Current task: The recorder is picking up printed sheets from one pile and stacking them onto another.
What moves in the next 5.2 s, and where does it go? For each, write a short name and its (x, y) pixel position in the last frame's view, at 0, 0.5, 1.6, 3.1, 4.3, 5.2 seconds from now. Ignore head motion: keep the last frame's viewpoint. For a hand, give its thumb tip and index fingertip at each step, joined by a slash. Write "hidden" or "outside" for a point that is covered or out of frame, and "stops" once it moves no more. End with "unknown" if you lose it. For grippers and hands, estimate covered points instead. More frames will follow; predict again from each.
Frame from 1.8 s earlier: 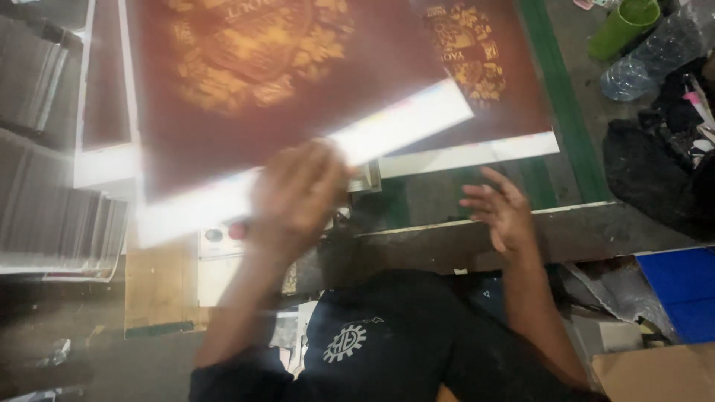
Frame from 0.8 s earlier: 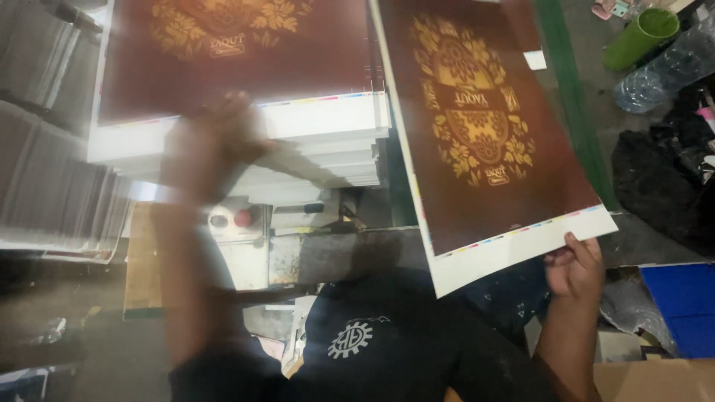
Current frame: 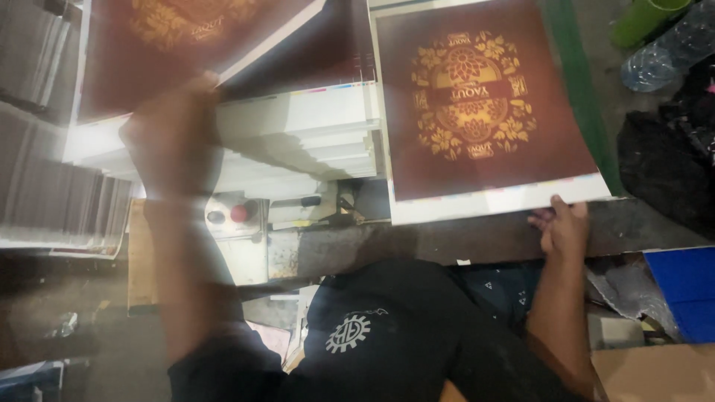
maroon and gold printed sheet: (471, 95) (492, 40) hidden hidden hidden hidden
maroon and gold printed sheet: (201, 22) (266, 19) (491, 98) (531, 34) hidden hidden
maroon and gold printed sheet: hidden (101, 59) (101, 59) (332, 19) (486, 121) (495, 42)
maroon and gold printed sheet: hidden hidden hidden (134, 43) (164, 23) (270, 26)
left hand: (203, 92)/(207, 94) (332, 156)/(324, 151) (262, 137)/(231, 86) (411, 203)/(417, 176) (171, 60)/(178, 73) (356, 186)/(350, 164)
right hand: (555, 197)/(562, 185) (511, 177)/(516, 164) (583, 228)/(588, 216) (463, 192)/(448, 154) (563, 232)/(571, 219) (510, 183)/(514, 165)

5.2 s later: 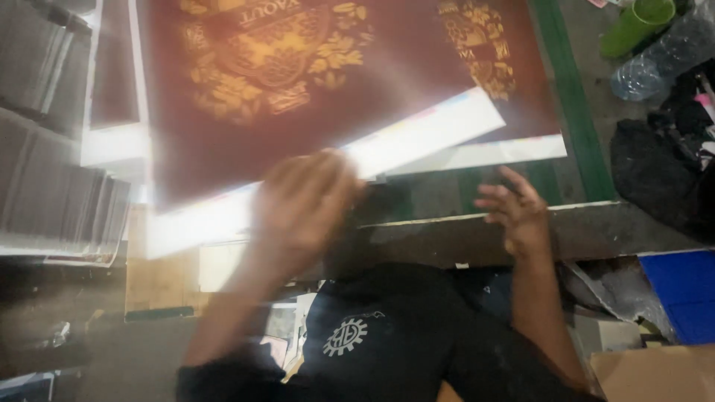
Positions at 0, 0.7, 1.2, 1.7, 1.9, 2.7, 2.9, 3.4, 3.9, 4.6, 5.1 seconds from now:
maroon and gold printed sheet: (274, 33) (469, 66) (488, 138) (478, 126) (473, 106) hidden hidden hidden hidden hidden hidden
maroon and gold printed sheet: (112, 67) (112, 67) (112, 67) (184, 36) (228, 39) (379, 30) (400, 35) (484, 107) (478, 117) outside outside
maroon and gold printed sheet: hidden hidden hidden (183, 34) (183, 34) (183, 34) (183, 34) (183, 34) (183, 34) (210, 12) (359, 10)
left hand: (354, 187)/(348, 167) (259, 156)/(254, 146) (262, 143)/(229, 116) (174, 111)/(174, 115) (196, 135)/(197, 162) (428, 213)/(432, 183) (362, 215)/(356, 192) (245, 143)/(222, 92) (238, 148)/(218, 106) (222, 93)/(197, 63) (432, 234)/(429, 205)
right hand: (505, 189)/(508, 171) (551, 208)/(563, 177) (567, 240)/(576, 222) (547, 223)/(551, 212) (540, 194)/(548, 182) (494, 167)/(474, 157) (525, 175)/(523, 151) (566, 235)/(571, 230) (559, 233)/(564, 226) (535, 194)/(536, 182) (491, 167)/(487, 135)

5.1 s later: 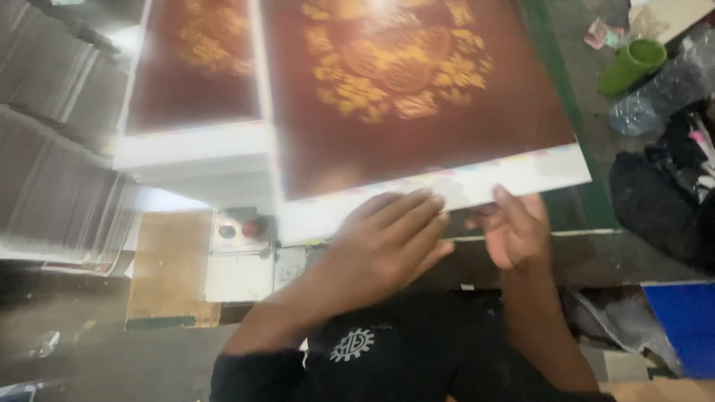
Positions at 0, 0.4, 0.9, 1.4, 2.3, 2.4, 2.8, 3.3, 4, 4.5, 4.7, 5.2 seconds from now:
maroon and gold printed sheet: (397, 39) (475, 109) (484, 164) (468, 136) outside outside outside outside outside outside outside hidden
maroon and gold printed sheet: (207, 39) (207, 39) (207, 39) (207, 39) (244, 19) (277, 30) (374, 35) (494, 126) (469, 112) (452, 46) stops
maroon and gold printed sheet: hidden hidden hidden hidden (99, 82) (99, 82) (99, 82) (99, 82) (99, 82) outside outside outside
left hand: (442, 246)/(440, 217) (269, 179)/(247, 149) (276, 153)/(243, 131) (270, 150)/(232, 134) (299, 160)/(294, 155) (347, 192)/(347, 173) (402, 277)/(397, 248) (285, 157)/(241, 118) (256, 152)/(237, 129) (229, 134)/(238, 123) (201, 133)/(203, 118) (399, 217)/(409, 178)
right hand: (496, 188)/(493, 159) (563, 253)/(564, 237) (566, 274)/(571, 258) (533, 226)/(533, 217) (473, 210)/(469, 192) (464, 200)/(457, 175) (504, 182)/(504, 167) (565, 244)/(571, 232) (529, 195)/(528, 188) (446, 186)/(522, 124) (429, 209)/(447, 150) (464, 191)/(453, 185)

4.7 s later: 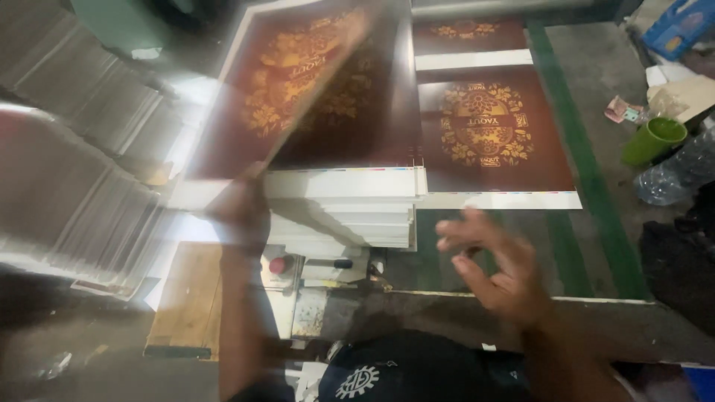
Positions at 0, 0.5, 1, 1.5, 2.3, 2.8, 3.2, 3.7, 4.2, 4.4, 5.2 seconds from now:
maroon and gold printed sheet: (296, 73) (388, 105) (500, 171) (487, 185) (462, 78) (462, 78) (462, 78) (462, 78) (462, 78) (462, 78) hidden
maroon and gold printed sheet: (357, 112) (357, 112) (357, 112) (357, 112) (345, 91) (460, 115) (510, 199) (496, 196) (483, 150) stops
maroon and gold printed sheet: hidden hidden hidden hidden (282, 76) (282, 76) (282, 76) (320, 86) (305, 79) (298, 81) (435, 125)
left hand: (257, 180)/(260, 168) (429, 271)/(441, 235) (312, 197)/(282, 161) (299, 196)/(277, 160) (375, 215)/(375, 197) (358, 246)/(354, 226) (316, 201)/(294, 174) (285, 183)/(286, 184) (272, 182)/(276, 177) (285, 185)/(289, 180) (434, 308)/(426, 267)
right hand: (458, 266)/(479, 214) (491, 249)/(480, 243) (581, 308)/(578, 297) (556, 302)/(562, 290) (508, 255)/(506, 240) (568, 256)/(574, 240) (592, 315)/(596, 302) (576, 310)/(582, 298) (558, 267)/(565, 262) (523, 288)/(528, 276) (545, 264)/(545, 247)

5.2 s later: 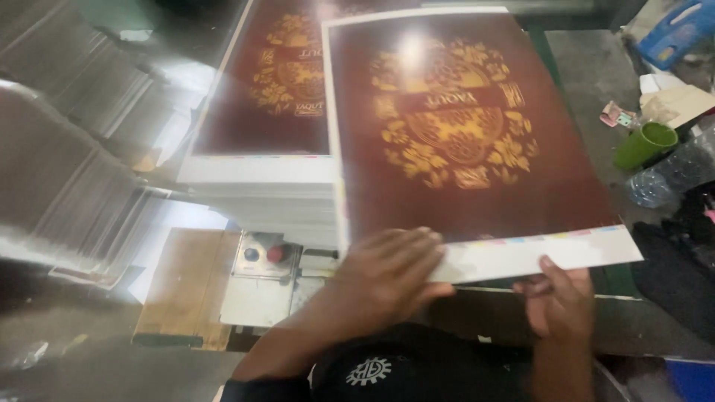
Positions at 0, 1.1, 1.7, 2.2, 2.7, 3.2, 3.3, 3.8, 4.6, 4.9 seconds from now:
maroon and gold printed sheet: (452, 112) (492, 192) (517, 22) (517, 22) (517, 22) (517, 22) (517, 22) hidden hidden hidden
maroon and gold printed sheet: (288, 67) (288, 67) (323, 50) (421, 88) (526, 148) (510, 214) (503, 211) (489, 147) (537, 83) (537, 83)
maroon and gold printed sheet: hidden hidden (379, 131) (379, 131) (379, 131) (319, 57) (320, 56) (316, 81) (416, 80) (476, 112)
left hand: (445, 291)/(438, 251) (303, 195)/(275, 180) (270, 153)/(278, 146) (443, 255)/(450, 227) (316, 189)/(292, 156) (284, 166)/(281, 155) (273, 160)/(276, 150) (273, 195)/(284, 177) (441, 255)/(443, 221) (318, 199)/(314, 185)
right hand: (543, 257)/(543, 240) (554, 293)/(559, 282) (528, 268)/(531, 258) (513, 234)/(502, 214) (592, 288)/(605, 273) (577, 317)/(594, 294) (572, 328)/(580, 314) (542, 236)/(541, 229) (500, 217)/(484, 216) (564, 250)/(566, 242)

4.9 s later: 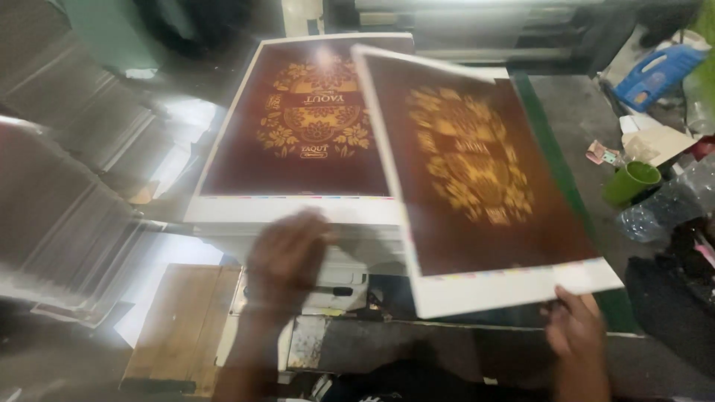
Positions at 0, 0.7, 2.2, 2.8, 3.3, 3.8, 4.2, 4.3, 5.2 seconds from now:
maroon and gold printed sheet: (469, 154) (497, 244) hidden hidden hidden hidden hidden hidden hidden
maroon and gold printed sheet: (315, 103) (315, 103) (486, 160) (505, 247) (491, 205) (520, 173) hidden hidden hidden
maroon and gold printed sheet: hidden hidden (321, 115) (331, 138) (334, 136) (366, 123) (467, 149) (482, 157) (493, 241)
left hand: (326, 239)/(322, 226) (298, 231)/(284, 209) (353, 283)/(361, 275) (294, 245)/(282, 217) (274, 223)/(278, 221) (375, 244)/(372, 226) (381, 296)/(372, 263) (343, 267)/(334, 241) (272, 225)/(279, 207)
right hand: (562, 287)/(563, 279) (572, 357)/(577, 346) (572, 298)/(572, 291) (583, 373)/(586, 357) (542, 297)/(540, 290) (505, 283)/(503, 268) (557, 291)/(556, 274) (571, 306)/(570, 290) (564, 359)/(562, 345)

